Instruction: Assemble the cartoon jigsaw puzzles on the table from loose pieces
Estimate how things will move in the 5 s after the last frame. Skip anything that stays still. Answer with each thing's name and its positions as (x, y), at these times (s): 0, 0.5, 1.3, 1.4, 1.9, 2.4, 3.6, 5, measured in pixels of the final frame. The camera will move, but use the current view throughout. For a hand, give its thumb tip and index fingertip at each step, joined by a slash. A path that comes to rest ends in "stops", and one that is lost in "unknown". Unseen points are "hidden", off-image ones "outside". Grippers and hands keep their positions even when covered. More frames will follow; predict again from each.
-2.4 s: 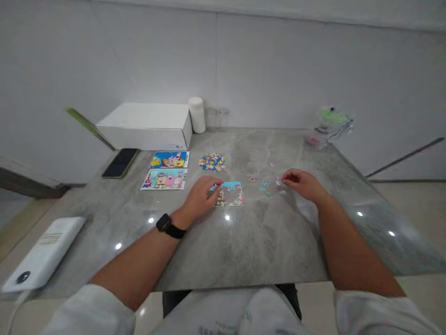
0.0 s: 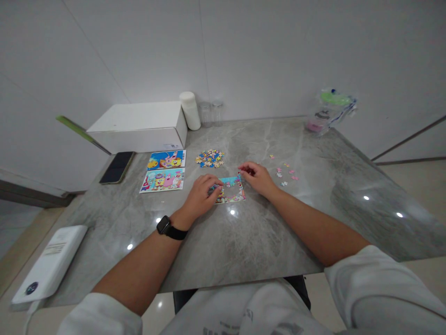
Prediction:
light blue patterned puzzle piece: (238, 173) (235, 175) (231, 180) (232, 180) (236, 182) (236, 182) hidden hidden
left hand: (221, 187)/(223, 187) (229, 199)/(235, 191) (227, 196)/(233, 182) (227, 196)/(233, 183) (229, 202)/(235, 190) (230, 203)/(234, 192) (230, 204)/(235, 194) (212, 185)/(218, 183)
right hand: (241, 173)/(238, 170) (238, 174)/(234, 175) (233, 185)/(227, 178) (234, 183)/(229, 177) (237, 186)/(235, 181) (238, 185)/(235, 180) (238, 184)/(236, 183) (236, 182)/(231, 180)

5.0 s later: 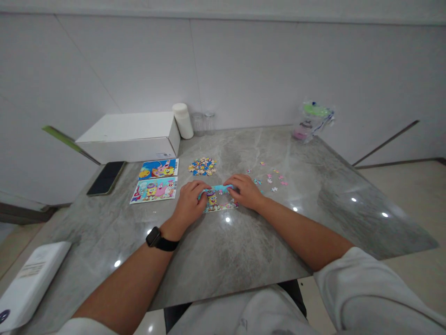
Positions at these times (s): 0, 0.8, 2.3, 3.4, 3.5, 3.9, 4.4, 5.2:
right hand: (229, 189)/(223, 187) (270, 150)/(266, 145) (272, 180)/(267, 180) (278, 191)/(276, 192) (277, 191)/(275, 192) (274, 190)/(273, 190) (278, 185)/(273, 186) (272, 183)/(271, 182)

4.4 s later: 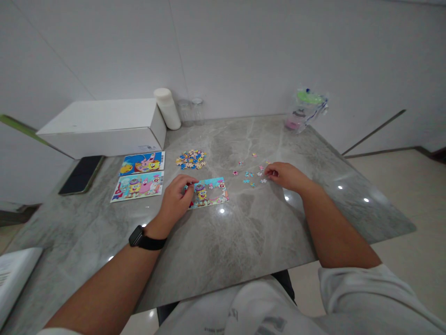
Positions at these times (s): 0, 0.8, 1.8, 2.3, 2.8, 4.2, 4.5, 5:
white and pink puzzle piece: (259, 173) (263, 172) (263, 172) (253, 175) (225, 179) (219, 188) stops
left hand: (192, 185)/(197, 185) (192, 185)/(198, 185) (193, 185)/(198, 185) (195, 187)/(200, 186) (203, 194)/(210, 190) (213, 203)/(216, 191) stops
right hand: (270, 177)/(265, 177) (264, 175)/(263, 174) (265, 179)/(265, 179) (254, 177)/(253, 177) (226, 182)/(224, 181) (221, 189)/(219, 187) (223, 188)/(218, 188) (230, 186)/(222, 189)

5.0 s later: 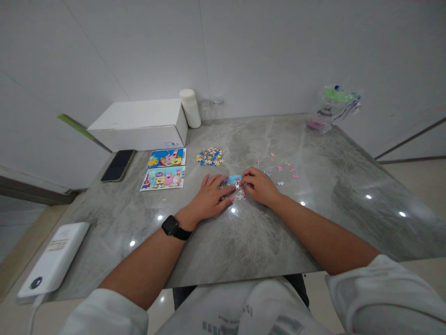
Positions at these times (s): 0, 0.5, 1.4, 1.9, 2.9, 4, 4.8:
whitish puzzle piece: (281, 182) (281, 182) (281, 182) (281, 182) (277, 182) (242, 179) (238, 186)
left hand: (232, 199)/(237, 189) (233, 199)/(237, 189) (207, 185)/(213, 180) (210, 184)/(216, 180) (211, 181)/(217, 177) (226, 196)/(231, 189) (230, 208)/(238, 201)
right hand: (247, 184)/(239, 187) (245, 185)/(238, 188) (245, 184)/(239, 184) (245, 183)/(237, 183) (279, 184)/(280, 184) (242, 179)/(241, 179) (242, 184)/(239, 185)

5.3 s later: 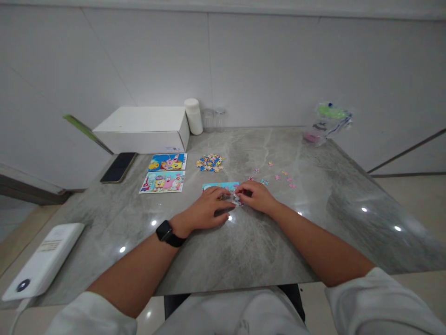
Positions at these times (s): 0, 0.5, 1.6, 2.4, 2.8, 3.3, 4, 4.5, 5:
left hand: (229, 216)/(237, 208) (228, 216)/(237, 208) (229, 218)/(239, 209) (230, 219)/(239, 209) (222, 200)/(228, 193) (212, 201)/(218, 190) (216, 194)/(220, 187) (216, 191)/(219, 186) (216, 191)/(218, 185)
right hand: (239, 195)/(235, 195) (238, 195)/(235, 196) (238, 196)/(235, 196) (237, 199)/(236, 198) (238, 195)/(236, 195) (238, 197)/(235, 194) (238, 192)/(235, 189) (264, 168)/(260, 162) (280, 177)/(278, 178)

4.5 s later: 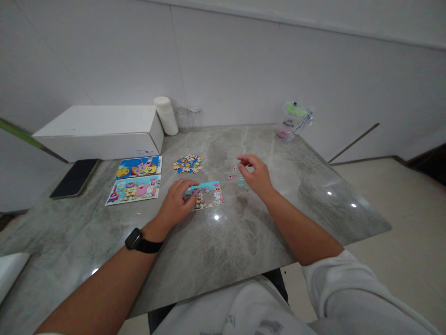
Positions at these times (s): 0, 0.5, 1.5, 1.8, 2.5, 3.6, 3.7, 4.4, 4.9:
yellowish multicolored puzzle piece: (258, 171) (255, 172) (252, 185) (251, 183) (250, 184) (250, 187) (250, 187) (250, 187) hidden
pink puzzle piece: hidden hidden hidden hidden hidden (268, 178) (268, 178) (243, 174) (232, 179)
right hand: (241, 165)/(236, 160) (256, 172)/(255, 174) (253, 185)/(255, 186) (255, 185)/(252, 184) (252, 184)/(252, 183) (270, 179)/(270, 179) (269, 182)/(269, 181) (242, 176)/(242, 177) (235, 183)/(234, 181)

